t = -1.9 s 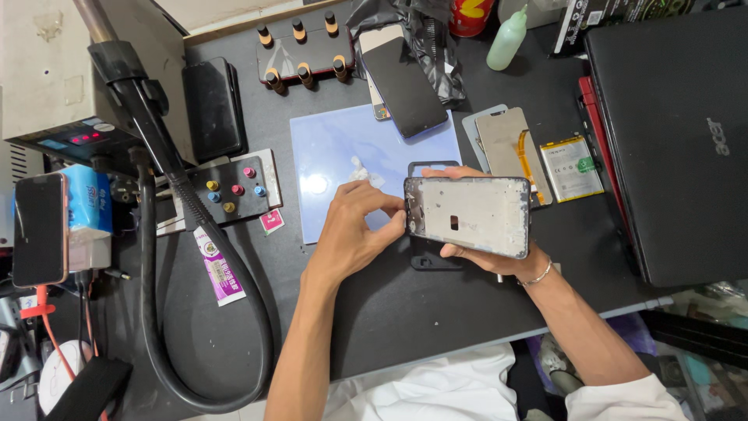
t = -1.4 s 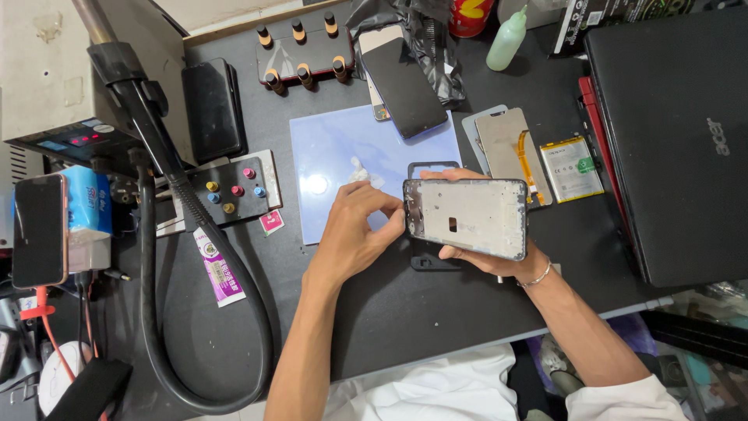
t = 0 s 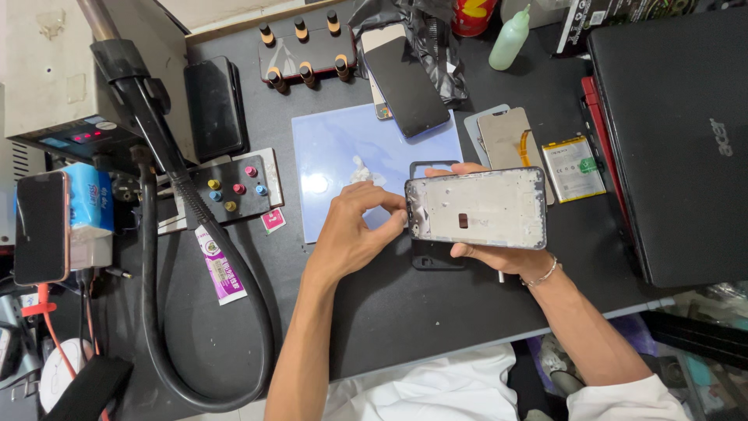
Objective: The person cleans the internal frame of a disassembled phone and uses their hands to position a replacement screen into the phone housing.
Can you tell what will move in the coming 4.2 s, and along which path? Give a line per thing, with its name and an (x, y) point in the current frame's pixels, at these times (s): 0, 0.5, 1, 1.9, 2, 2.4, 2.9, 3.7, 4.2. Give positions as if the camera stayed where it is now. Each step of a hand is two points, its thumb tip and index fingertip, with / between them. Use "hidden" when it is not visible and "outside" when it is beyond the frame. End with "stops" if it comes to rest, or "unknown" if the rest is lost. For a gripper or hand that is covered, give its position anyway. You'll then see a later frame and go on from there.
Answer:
left hand: (401, 216)/(400, 209) (400, 213)/(399, 205) (399, 211)/(400, 208) (398, 206)/(398, 202) (395, 207)/(403, 200) (397, 210)/(406, 181) stops

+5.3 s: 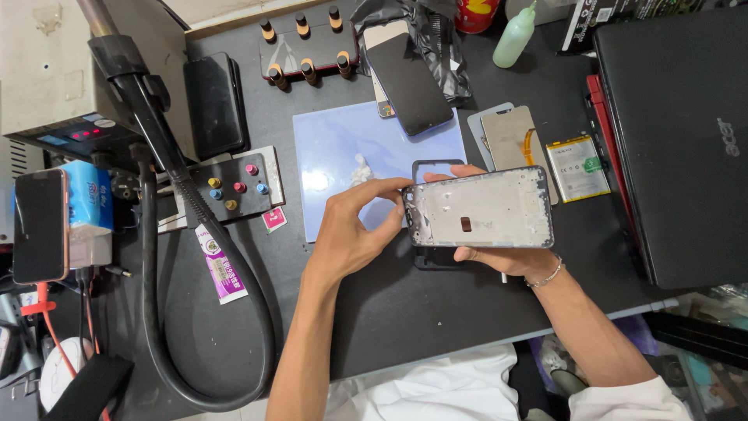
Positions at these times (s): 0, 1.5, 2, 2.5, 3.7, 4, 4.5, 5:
phone housing frame with silver inner plate: (478, 210) (470, 220) (471, 220) (470, 221) (464, 227) (466, 225) (470, 220) (471, 220)
right hand: (455, 262)/(450, 171) (449, 265)/(446, 180) (448, 265)/(441, 182) (445, 267)/(445, 181) (443, 271)/(439, 190) (443, 270)/(434, 187) (446, 268)/(438, 183) (448, 266)/(448, 179)

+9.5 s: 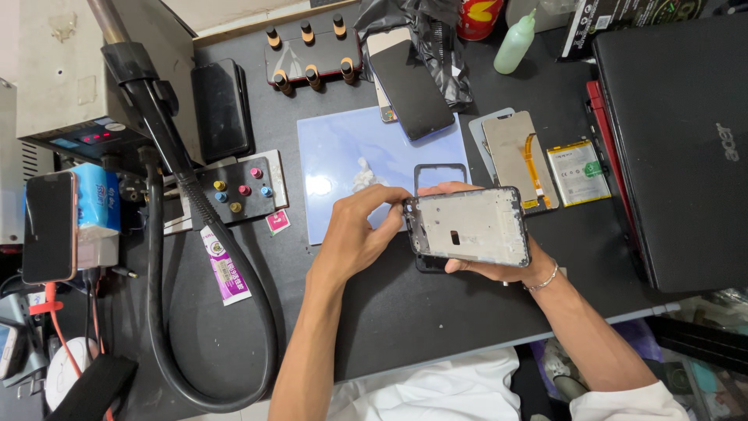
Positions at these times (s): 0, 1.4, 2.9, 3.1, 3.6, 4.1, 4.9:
phone housing frame with silver inner plate: (466, 227) (460, 234) (462, 234) (463, 231) (458, 235) (449, 239) (450, 238)
right hand: (446, 275)/(438, 191) (438, 275)/(436, 196) (440, 277)/(435, 196) (439, 274)/(437, 194) (436, 274)/(437, 195) (430, 272)/(432, 198) (428, 273)/(432, 196)

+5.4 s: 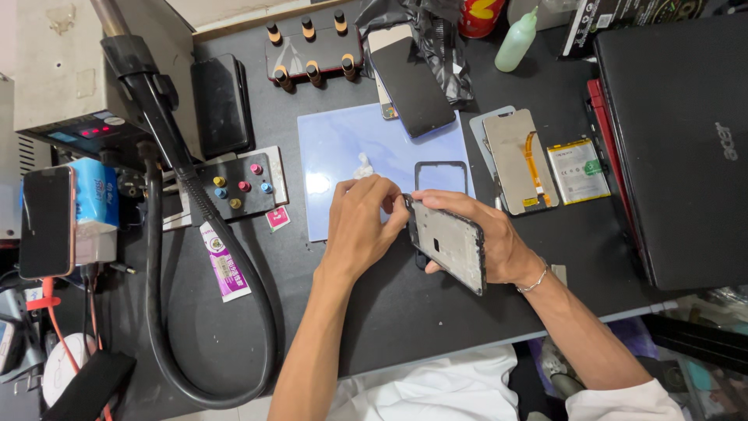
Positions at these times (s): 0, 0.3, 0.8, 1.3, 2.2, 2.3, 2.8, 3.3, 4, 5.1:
phone housing frame with silver inner plate: (445, 242) (446, 241) (456, 235) (453, 239) (453, 240) (452, 241) (467, 230) (469, 224) (473, 224) (448, 244)
right hand: (426, 270)/(426, 200) (425, 272)/(428, 198) (434, 273)/(440, 194) (431, 274)/(436, 199) (433, 275)/(431, 201) (433, 275)/(430, 202) (447, 278)/(439, 195) (452, 278)/(439, 186) (453, 273)/(446, 180) (430, 279)/(424, 199)

